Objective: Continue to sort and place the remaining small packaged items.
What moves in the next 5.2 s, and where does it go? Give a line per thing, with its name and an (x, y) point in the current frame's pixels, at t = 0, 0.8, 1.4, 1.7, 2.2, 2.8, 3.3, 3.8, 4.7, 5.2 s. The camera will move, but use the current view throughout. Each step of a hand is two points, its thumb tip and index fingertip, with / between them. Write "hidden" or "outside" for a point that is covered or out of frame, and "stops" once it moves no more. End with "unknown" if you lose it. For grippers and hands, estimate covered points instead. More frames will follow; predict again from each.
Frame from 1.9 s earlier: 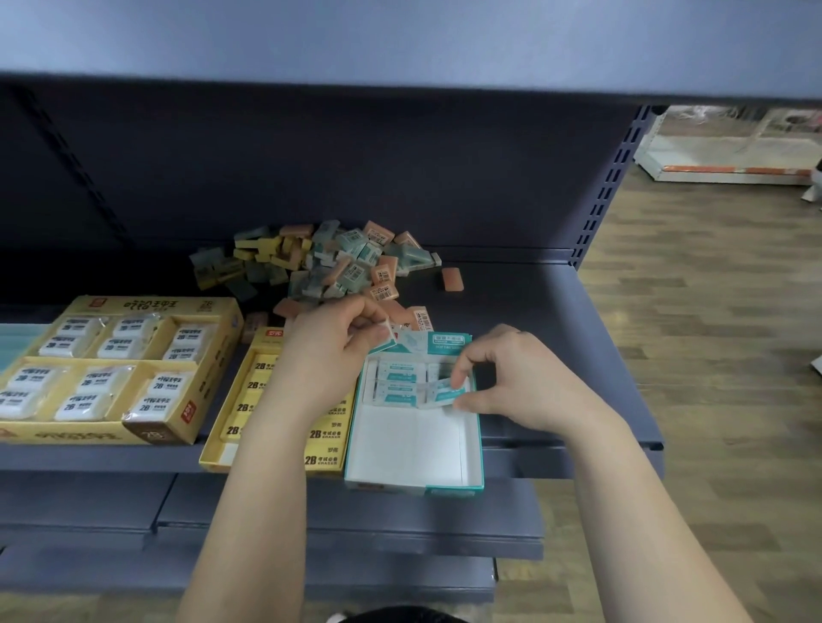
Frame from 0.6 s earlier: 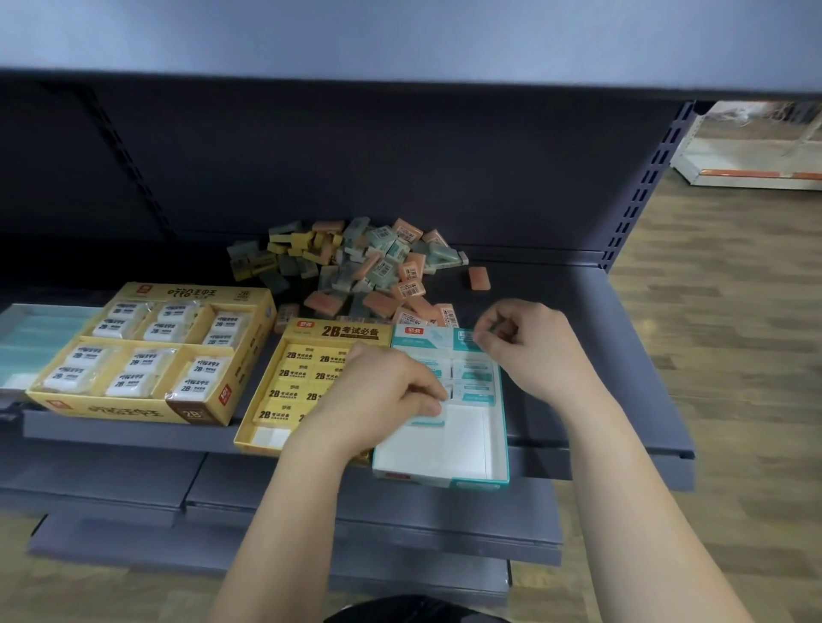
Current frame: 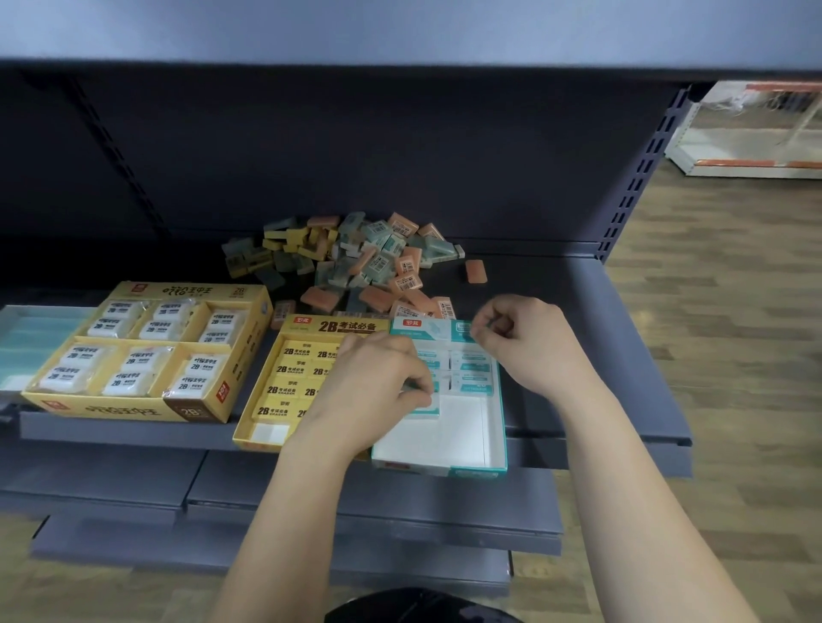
teal and white wrapped eraser: hidden hidden hidden hidden hidden hidden (391, 258) (442, 294) (461, 387) (466, 396)
teal and white wrapped eraser: hidden hidden hidden hidden hidden hidden hidden (326, 256) (380, 301) (379, 321)
left hand: (435, 391)/(436, 382) (417, 348)/(413, 344) (333, 284)/(336, 280) (306, 270)/(307, 258) (278, 256)/(280, 249) (299, 255)/(308, 252) (334, 261)/(326, 257) (330, 262)/(321, 244) (376, 305)/(382, 282) (378, 323)/(391, 299)
right hand: (478, 326)/(474, 331) (474, 311)/(465, 314) (404, 268)/(392, 273) (364, 268)/(353, 268) (338, 270)/(340, 277) (346, 242)/(331, 236) (409, 249)/(387, 241) (449, 317)/(457, 289) (463, 395)/(465, 380) (474, 404)/(461, 387)

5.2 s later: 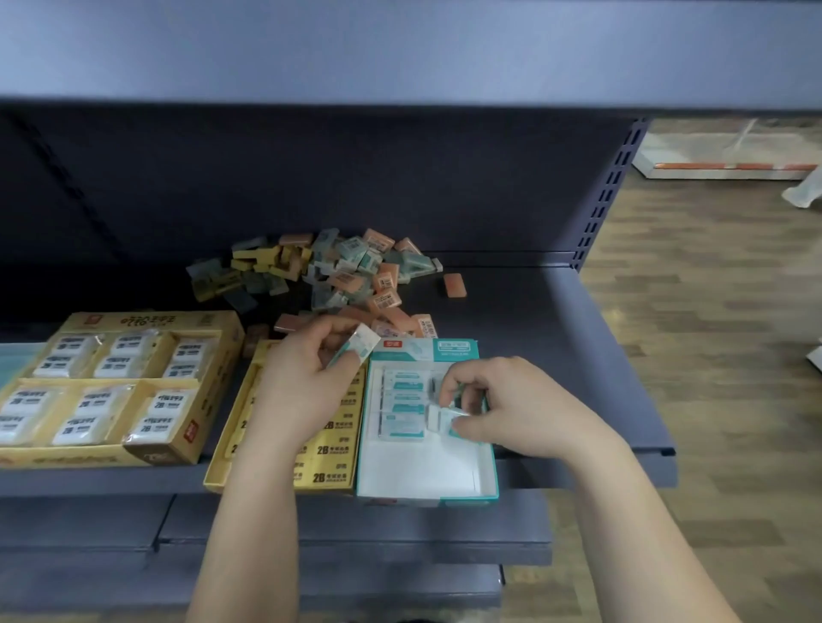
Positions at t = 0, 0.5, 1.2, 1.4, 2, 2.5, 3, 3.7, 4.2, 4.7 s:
teal and white wrapped eraser: (356, 347) (353, 361) (367, 375) (366, 377) (365, 385) (373, 402) (386, 391) (392, 389) (372, 351) (383, 370)
left hand: (355, 349)/(367, 324) (351, 365)/(364, 339) (364, 370)/(372, 353) (363, 369)/(372, 351) (362, 377)/(370, 359) (375, 394)/(381, 373) (381, 376)/(406, 352) (395, 387)/(387, 373) (390, 357)/(399, 349) (385, 355)/(398, 335)
right hand: (458, 428)/(444, 411) (443, 425)/(434, 416) (445, 415)/(440, 420) (436, 445)/(444, 416) (442, 437)/(443, 423) (416, 436)/(454, 422) (465, 357)/(461, 368) (478, 352)/(475, 360) stops

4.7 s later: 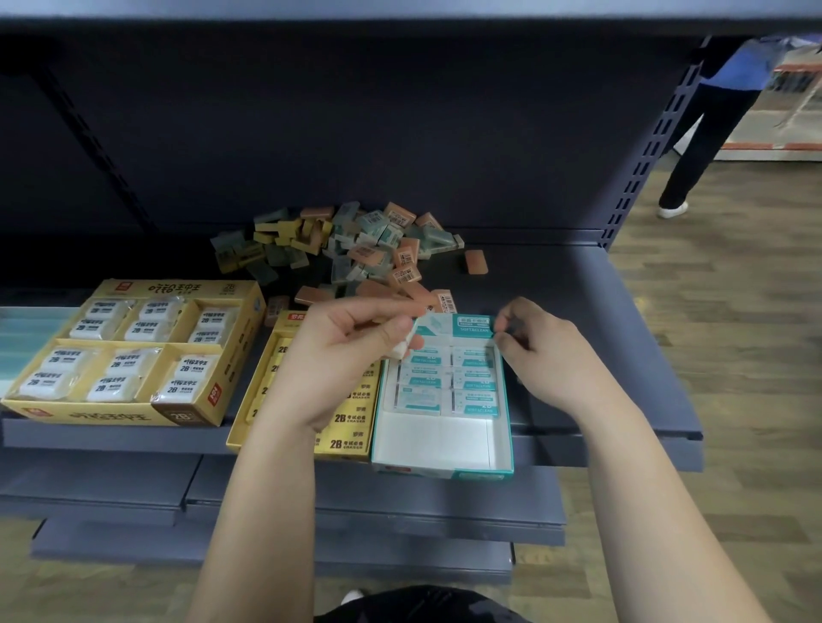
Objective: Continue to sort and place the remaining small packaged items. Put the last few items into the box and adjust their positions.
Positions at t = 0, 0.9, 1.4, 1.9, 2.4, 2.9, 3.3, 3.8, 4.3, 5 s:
teal and white wrapped eraser: (405, 339) (431, 432) stops
teal and white wrapped eraser: hidden hidden hidden hidden hidden hidden hidden hidden (421, 239) (471, 282)
left hand: (407, 323)/(421, 304) (456, 428)/(455, 407) (438, 442)/(441, 405) (450, 398)/(439, 391) (362, 297)/(365, 290) (327, 270)/(333, 264) (323, 256)/(328, 247) (309, 240)/(316, 231) (341, 248)/(338, 247) (342, 251)/(340, 234)
right hand: (498, 333)/(496, 332) (498, 331)/(496, 333) (496, 331)/(496, 333) (498, 326)/(496, 334) (428, 257)/(417, 266) (390, 236)/(385, 243) (387, 238)/(390, 236) (389, 237)/(393, 240) (436, 239)/(430, 235) (485, 281)/(473, 265)

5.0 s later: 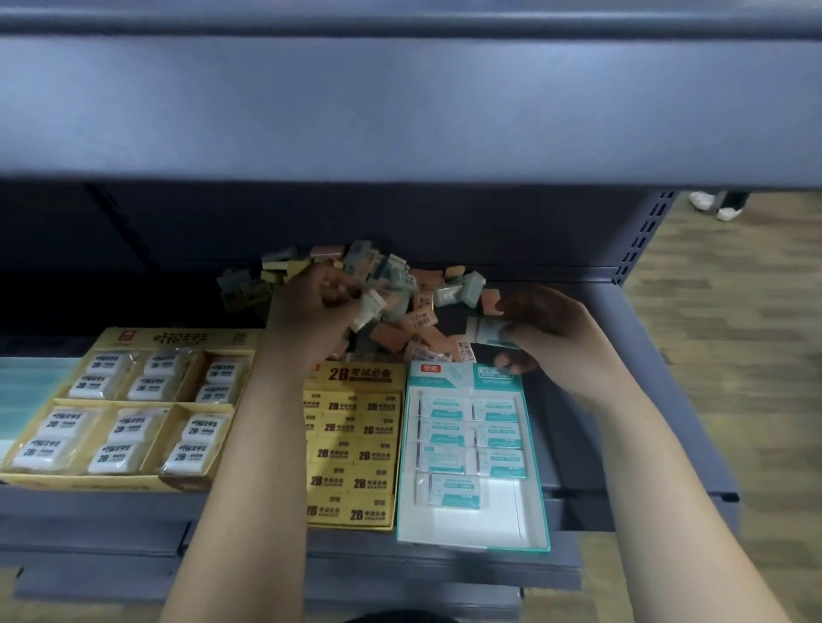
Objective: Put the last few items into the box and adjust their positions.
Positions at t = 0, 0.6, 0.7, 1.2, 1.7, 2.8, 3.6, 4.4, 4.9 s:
teal and white wrapped eraser: (366, 310) (409, 375) (414, 377) (466, 403) (432, 402) (513, 480) (513, 487) (443, 527) (440, 524)
teal and white wrapped eraser: (493, 333) (513, 371) (517, 373) (522, 378) stops
left hand: (358, 300)/(355, 282) (427, 388)/(425, 356) (431, 390)/(426, 361) (467, 442)/(465, 427) (431, 385)/(432, 372) (493, 496)/(493, 479) (496, 495)/(512, 476) (441, 511)/(444, 496) (442, 482)/(457, 478)
right hand: (507, 331)/(496, 316) (531, 362)/(509, 354) (535, 363)/(514, 356) (539, 367)/(519, 361) (533, 369)/(511, 362) (540, 373)/(520, 367) (539, 372)/(522, 368) (536, 372)/(515, 365) (538, 368)/(517, 363)

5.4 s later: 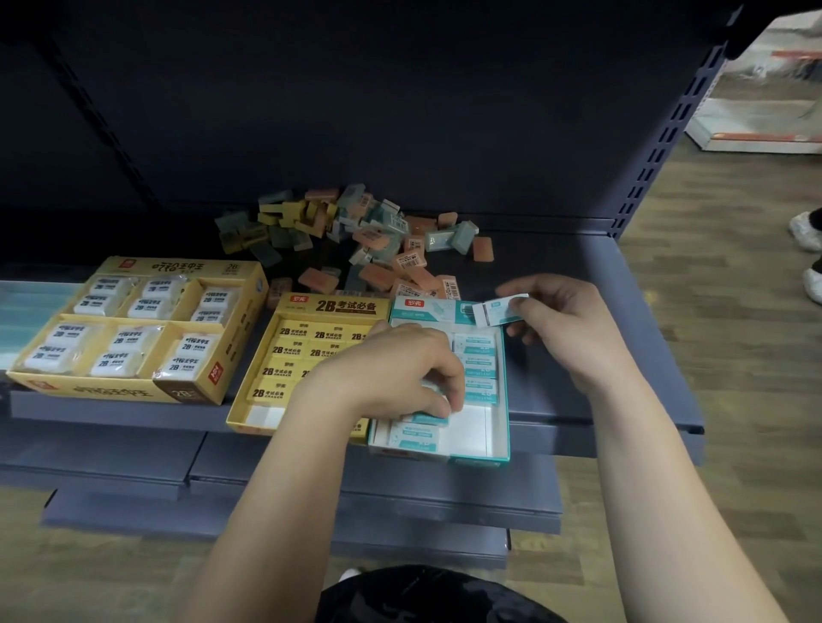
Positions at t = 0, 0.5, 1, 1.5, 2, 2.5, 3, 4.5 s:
teal and white wrapped eraser: (501, 311) (503, 310) (502, 310) (498, 312) (506, 318) (483, 376) (472, 410) (462, 414)
left hand: (454, 409)/(463, 407) (442, 401)/(459, 392) (439, 415)/(451, 403) (415, 429)/(429, 399) (440, 369)/(440, 357) (399, 305)/(404, 301) (389, 326)/(392, 315) (386, 320)/(387, 319)
right hand: (517, 300)/(497, 294) (519, 300)/(498, 293) (519, 300)/(498, 293) (514, 301)/(495, 295) (511, 314)/(504, 311) (501, 378)/(496, 370) (474, 419)/(483, 407) (454, 424)/(445, 402)

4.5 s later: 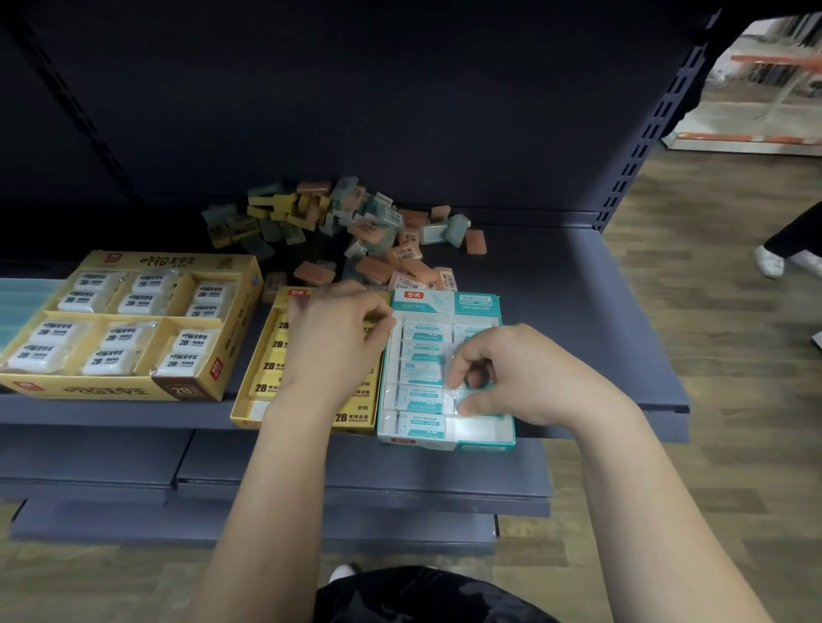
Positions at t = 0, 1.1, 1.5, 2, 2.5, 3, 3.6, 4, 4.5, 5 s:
teal and white wrapped eraser: hidden hidden hidden hidden (400, 206) (503, 266) (498, 278) (515, 278) (514, 276) (487, 294)
teal and white wrapped eraser: hidden hidden hidden hidden hidden hidden hidden hidden (336, 210) (349, 270)
left hand: (387, 312)/(388, 311) (317, 262)/(325, 261) (305, 257)/(310, 256) (294, 250)/(303, 240) (322, 243)/(332, 251) (326, 223)/(335, 221) (354, 203)/(336, 206) (360, 212)/(349, 212) (336, 198)/(330, 199) (354, 234)/(359, 237)
right hand: (458, 412)/(449, 391) (356, 202)/(352, 203) (334, 221)/(316, 210) (317, 206)/(321, 204) (399, 182)/(398, 189) (485, 226)/(515, 252) (499, 267)/(507, 261) (515, 267)/(518, 253) (520, 274)/(508, 252) (503, 283)/(506, 286)

